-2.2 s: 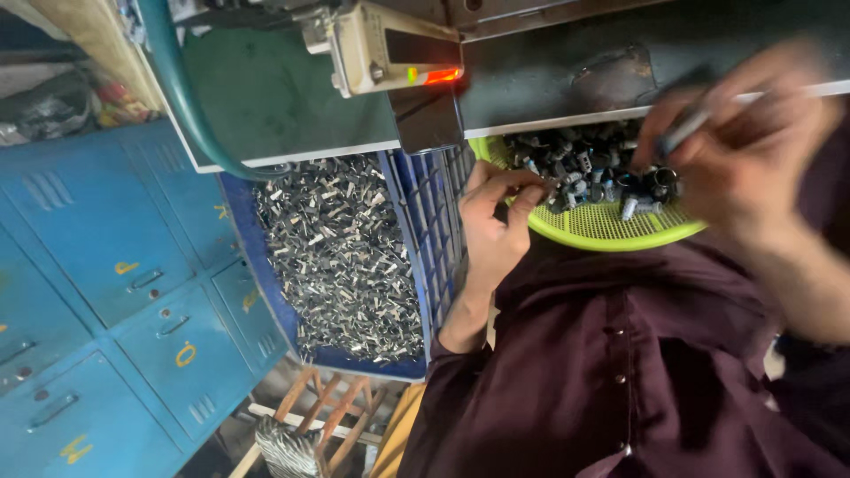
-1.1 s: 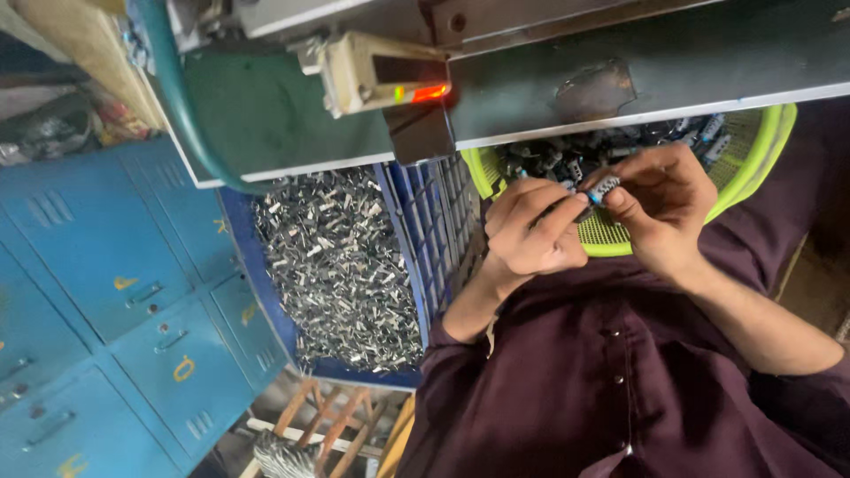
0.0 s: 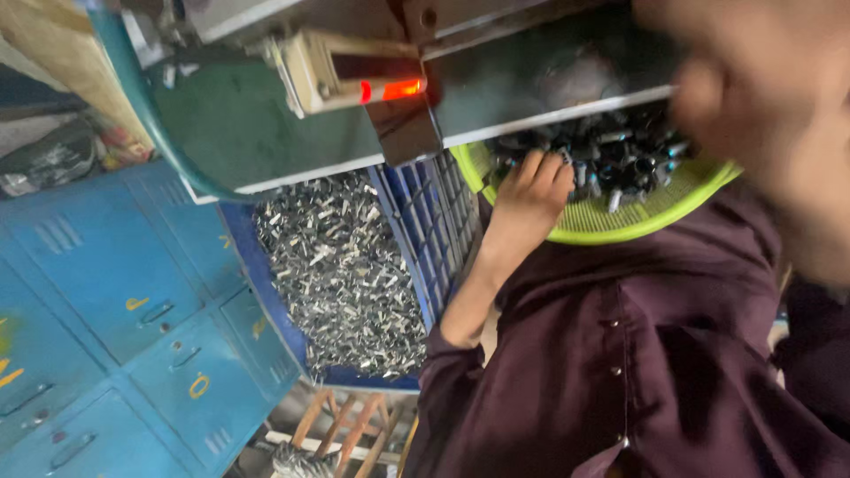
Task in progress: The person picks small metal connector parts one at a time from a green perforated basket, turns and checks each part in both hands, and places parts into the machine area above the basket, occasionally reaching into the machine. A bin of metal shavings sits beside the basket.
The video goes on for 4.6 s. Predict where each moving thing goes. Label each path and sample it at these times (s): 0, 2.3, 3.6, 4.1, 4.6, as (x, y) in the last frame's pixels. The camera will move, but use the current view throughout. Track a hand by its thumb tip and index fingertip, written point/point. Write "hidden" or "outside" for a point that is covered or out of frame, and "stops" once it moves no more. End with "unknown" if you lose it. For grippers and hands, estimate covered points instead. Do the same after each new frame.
left hand: (560, 191)/(567, 175) (495, 220)/(534, 210) (562, 402)/(563, 384) outside outside/(602, 476)
right hand: (682, 65)/(682, 15) (642, 95)/(635, 72) (679, 25)/(699, 40) unknown

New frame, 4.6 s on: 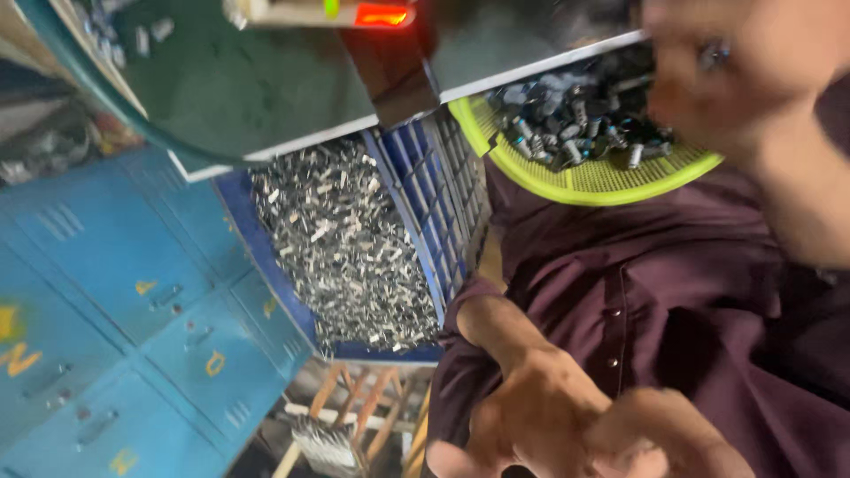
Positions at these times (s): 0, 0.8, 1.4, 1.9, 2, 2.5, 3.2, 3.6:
left hand: (628, 467)/(635, 444) (639, 476)/(643, 451) (561, 467)/(560, 447) (624, 445)/(585, 468) (629, 448)/(586, 462) (556, 422)/(559, 363) (569, 424)/(562, 408) (479, 329)/(496, 337)

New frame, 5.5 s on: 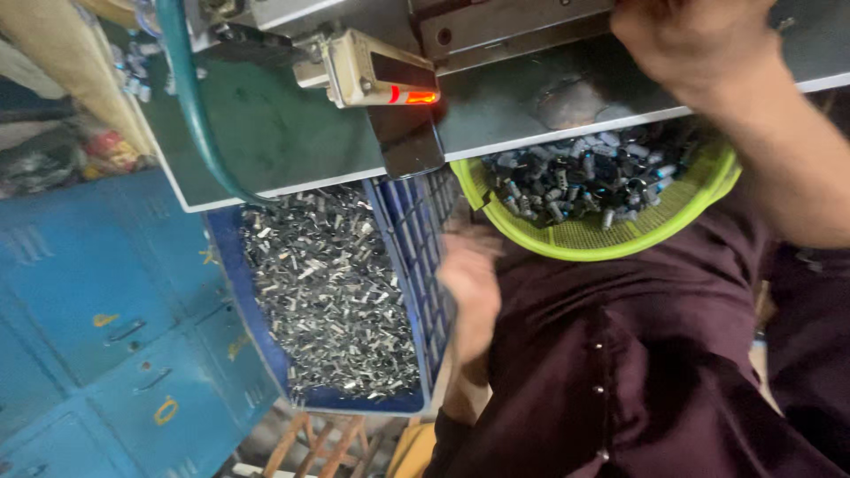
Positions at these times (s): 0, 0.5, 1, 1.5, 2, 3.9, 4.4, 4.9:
green perforated basket: (598, 183) (619, 158) (614, 135) (612, 143) (603, 144) (616, 163) stops
black part with metal strip: hidden hidden hidden hidden hidden (541, 375) (564, 420) hidden
left hand: (446, 235)/(453, 214) (582, 213)/(562, 182) (657, 202)/(667, 180) (696, 208)/(705, 203) (708, 206)/(713, 198) (627, 377)/(643, 343) (749, 403)/(723, 376) (687, 363)/(674, 389)

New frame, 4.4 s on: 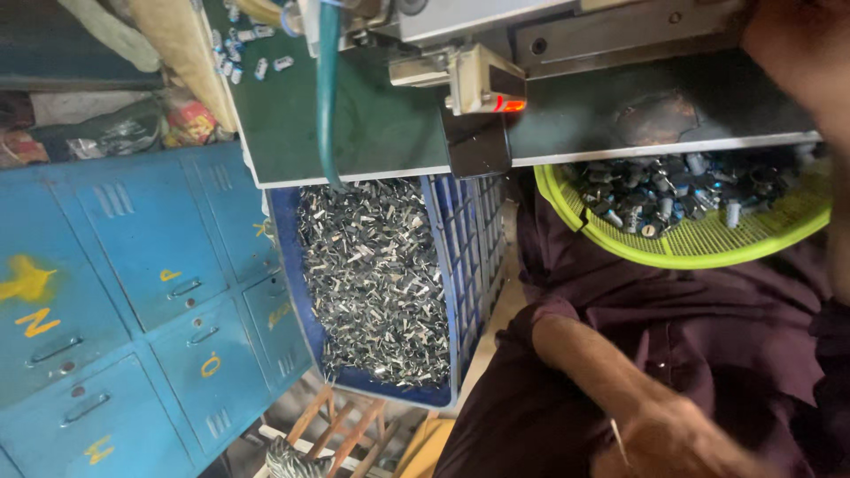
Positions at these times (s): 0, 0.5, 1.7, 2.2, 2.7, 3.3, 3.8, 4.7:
small metal connector: hidden hidden (672, 224) (778, 98) hidden hidden hidden hidden
black part with metal strip: (619, 442) hidden (586, 236) hidden hidden hidden hidden hidden
left hand: (832, 460)/(804, 427) (767, 408)/(749, 432) (648, 232)/(641, 212) (495, 234)/(503, 213) (624, 2)/outside outside (656, 199)/(664, 162) (328, 81)/(302, 67)
right hand: (779, 15)/(774, 15) (749, 45)/(760, 47) (667, 228)/(718, 210) (766, 103)/(801, 94) outside (783, 202)/(774, 202) (681, 222)/(693, 193) (698, 200)/(677, 182)

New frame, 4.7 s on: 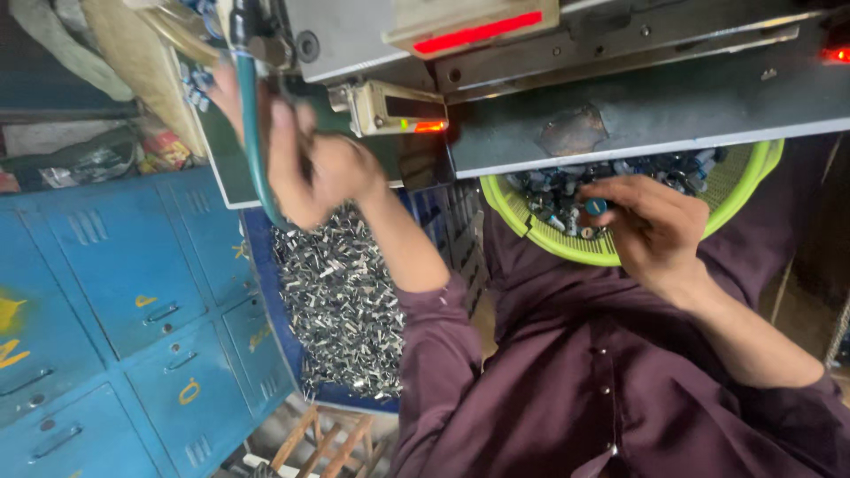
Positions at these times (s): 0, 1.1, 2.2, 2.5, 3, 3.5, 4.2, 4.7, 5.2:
small metal connector: (596, 206) (593, 231) hidden hidden hidden hidden hidden hidden hidden
left hand: (266, 111)/(243, 100) (585, 250)/(575, 246) (267, 83)/(249, 61) (320, 83)/(195, 63) (492, 224)/(483, 223) (574, 231)/(566, 210) (571, 240)/(570, 231) (569, 221)/(563, 212) (598, 215)/(582, 214)
right hand: (610, 202)/(589, 187) (608, 224)/(595, 211) (566, 120)/(553, 117) (596, 202)/(583, 194) (597, 217)/(586, 201) (603, 220)/(595, 207) (594, 232)/(625, 216) unknown

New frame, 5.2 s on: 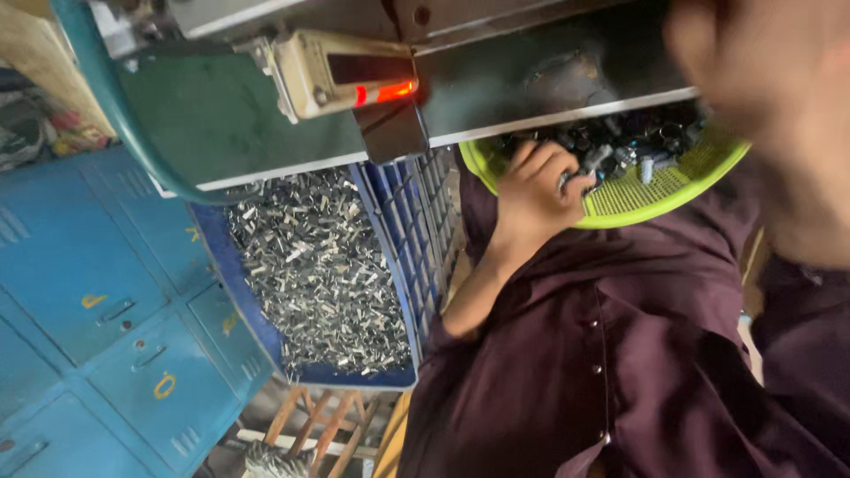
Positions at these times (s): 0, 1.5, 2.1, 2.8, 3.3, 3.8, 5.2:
left hand: (587, 174)/(570, 173) (497, 207)/(518, 221) (540, 190)/(549, 178) (549, 159)/(542, 142) (560, 167)/(553, 169) (567, 192)/(561, 177) (529, 190)/(519, 173)

